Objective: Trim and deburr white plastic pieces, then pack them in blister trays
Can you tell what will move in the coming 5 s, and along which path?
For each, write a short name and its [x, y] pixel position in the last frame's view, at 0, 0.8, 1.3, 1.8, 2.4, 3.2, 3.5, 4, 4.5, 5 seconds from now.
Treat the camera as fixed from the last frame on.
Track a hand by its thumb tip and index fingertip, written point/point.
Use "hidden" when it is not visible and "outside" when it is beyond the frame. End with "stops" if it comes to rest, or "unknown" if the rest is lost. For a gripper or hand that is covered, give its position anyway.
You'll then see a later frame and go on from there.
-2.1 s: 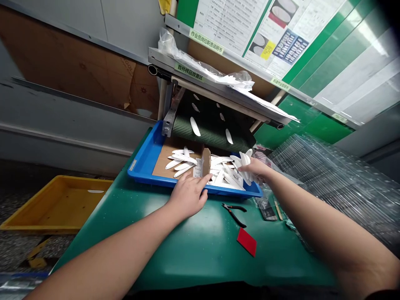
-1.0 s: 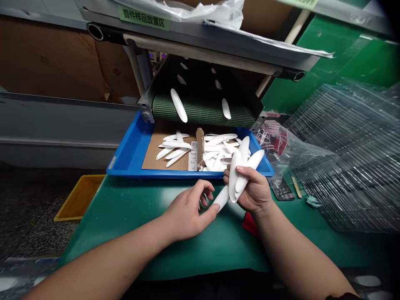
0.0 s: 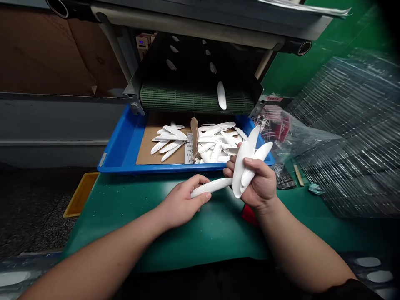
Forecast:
bunch of white plastic pieces: [245, 167] [246, 167] [209, 216] [220, 186] [216, 183] [221, 179] [214, 187] [207, 179] [201, 185] [202, 203]
left hand: [212, 194]/[211, 190] [216, 205]/[218, 201] [207, 183]/[205, 191] [202, 180]/[201, 182] [205, 187]/[205, 189] [207, 181]/[210, 189] [216, 192]/[207, 200] [200, 176]/[196, 170] [176, 166]/[178, 178] [205, 183]/[213, 188]
right hand: [244, 160]/[246, 155] [240, 165]/[242, 157] [204, 212]/[187, 205] [222, 182]/[227, 169] [214, 173]/[216, 165] [219, 172]/[221, 164] [210, 184]/[211, 174] [202, 187]/[203, 174] [201, 191]/[201, 175] [195, 226]/[205, 228]

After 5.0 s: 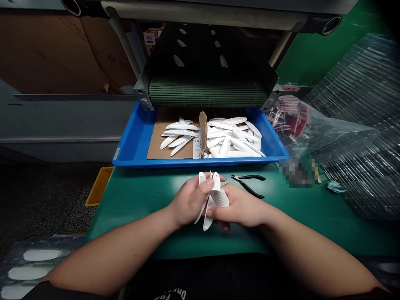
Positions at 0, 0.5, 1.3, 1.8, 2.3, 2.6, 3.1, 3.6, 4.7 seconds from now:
bunch of white plastic pieces: [211, 197] [200, 187] [201, 182] [204, 184] [205, 183] [203, 179] [202, 177] [201, 177] [205, 176]
left hand: [215, 177]/[222, 182] [197, 163]/[202, 174] [209, 169]/[207, 166] [217, 172]/[209, 172] [214, 173]/[208, 173] [213, 174]/[208, 173] [214, 176]/[208, 175] [215, 180]/[208, 171] [218, 184]/[212, 172]
right hand: [204, 219]/[214, 222] [204, 205]/[207, 197] [208, 187]/[198, 175] [211, 186]/[205, 166] unknown

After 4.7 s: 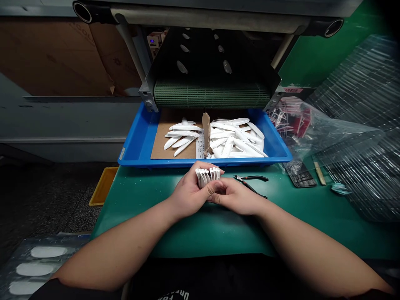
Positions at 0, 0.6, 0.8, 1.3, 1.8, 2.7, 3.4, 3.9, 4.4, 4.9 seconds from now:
bunch of white plastic pieces: [208, 176] [212, 179] [211, 179] [210, 179] [210, 179] [209, 184] [208, 190] [212, 190] [217, 195] [219, 202]
left hand: [221, 183]/[215, 172] [225, 191]/[223, 172] [223, 192]/[222, 169] [220, 188]/[220, 166] [222, 191]/[222, 171] [227, 195]/[225, 176] [231, 201]/[234, 184] [234, 199]/[232, 185] [232, 210]/[244, 196] [228, 214]/[239, 208]
right hand: [204, 200]/[206, 197] [200, 207]/[201, 198] [200, 205]/[201, 197] [200, 204]/[202, 198] [200, 203]/[202, 196] [205, 205]/[200, 199] [208, 203]/[200, 196] [234, 179]/[224, 173] [209, 211]/[198, 188] [208, 222]/[193, 195]

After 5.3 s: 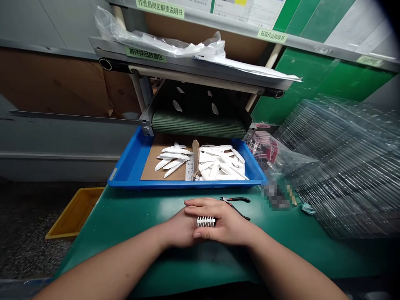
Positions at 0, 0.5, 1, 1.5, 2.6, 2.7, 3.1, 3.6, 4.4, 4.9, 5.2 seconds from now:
bunch of white plastic pieces: [206, 222] [206, 222] [206, 222] [206, 219] [190, 201] [188, 201] [190, 202] [194, 201] [200, 203] [202, 206] [203, 208]
pair of white plastic pieces: hidden hidden hidden [230, 135] [227, 170] [215, 186] [210, 197] [214, 198] hidden hidden hidden
left hand: [217, 236]/[226, 231] [219, 237]/[224, 224] [220, 237]/[224, 225] [219, 232]/[223, 220] [209, 201]/[209, 189] [205, 197]/[207, 185] [212, 204]/[212, 187] [213, 204]/[211, 192] [211, 210]/[211, 207] [216, 213]/[215, 208] [217, 215]/[213, 211]
right hand: [197, 244]/[185, 211] [215, 156]/[209, 147] [219, 157]/[222, 156] [230, 143]/[230, 144] [219, 173]/[222, 170] [211, 188]/[215, 186] [207, 200]/[202, 193] [208, 197]/[203, 200] [208, 208]/[201, 191] [209, 207]/[203, 194] [210, 209]/[205, 198]

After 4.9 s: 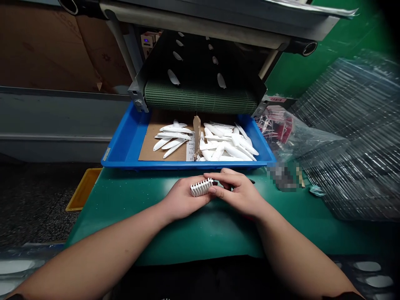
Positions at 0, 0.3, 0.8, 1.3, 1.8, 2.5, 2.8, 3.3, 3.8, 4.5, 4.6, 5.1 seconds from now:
single white plastic piece: hidden hidden hidden hidden hidden hidden [226, 140] [211, 176] hidden hidden hidden hidden
left hand: [218, 195]/[216, 190] [219, 197]/[215, 193] [218, 202]/[218, 196] [218, 204]/[217, 200] [218, 206]/[220, 193] [218, 204]/[219, 190] [215, 193]/[214, 180] [213, 188]/[211, 174] [214, 189]/[212, 176] [213, 194]/[213, 179] [216, 193]/[213, 179] [216, 200]/[212, 199]
right hand: [209, 189]/[204, 176] [211, 192]/[205, 179] [212, 198]/[204, 185] [213, 198]/[204, 184] [221, 146]/[224, 142] [220, 146]/[222, 139] [229, 136]/[238, 116] [212, 180]/[217, 182] [208, 185]/[214, 188] [208, 193]/[216, 190] [210, 191]/[218, 189] [213, 197]/[203, 184]

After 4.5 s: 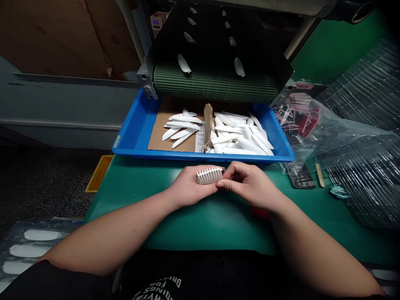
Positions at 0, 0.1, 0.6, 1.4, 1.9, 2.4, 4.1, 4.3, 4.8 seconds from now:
bunch of white plastic pieces: [209, 176] [209, 175] [215, 185] [216, 184] [215, 179] [218, 190] [226, 213] [226, 220] [223, 209]
red square scraper card: [261, 212] [261, 212] [261, 212] [261, 212] [263, 210] [283, 217] [234, 200] [230, 182] [231, 202]
left hand: [223, 187]/[222, 172] [226, 187]/[222, 172] [225, 194]/[221, 192] [227, 195]/[224, 190] [229, 192]/[228, 177] [235, 213]/[237, 195] [233, 241]/[231, 228] [235, 238]/[223, 231] [233, 230]/[233, 230]
right hand: [217, 187]/[226, 184] [219, 185]/[227, 183] [223, 191]/[213, 177] [219, 191]/[210, 172] [264, 210]/[267, 200] [277, 214]/[277, 214] [222, 184]/[232, 184] [225, 179]/[242, 186] [221, 197]/[243, 196]

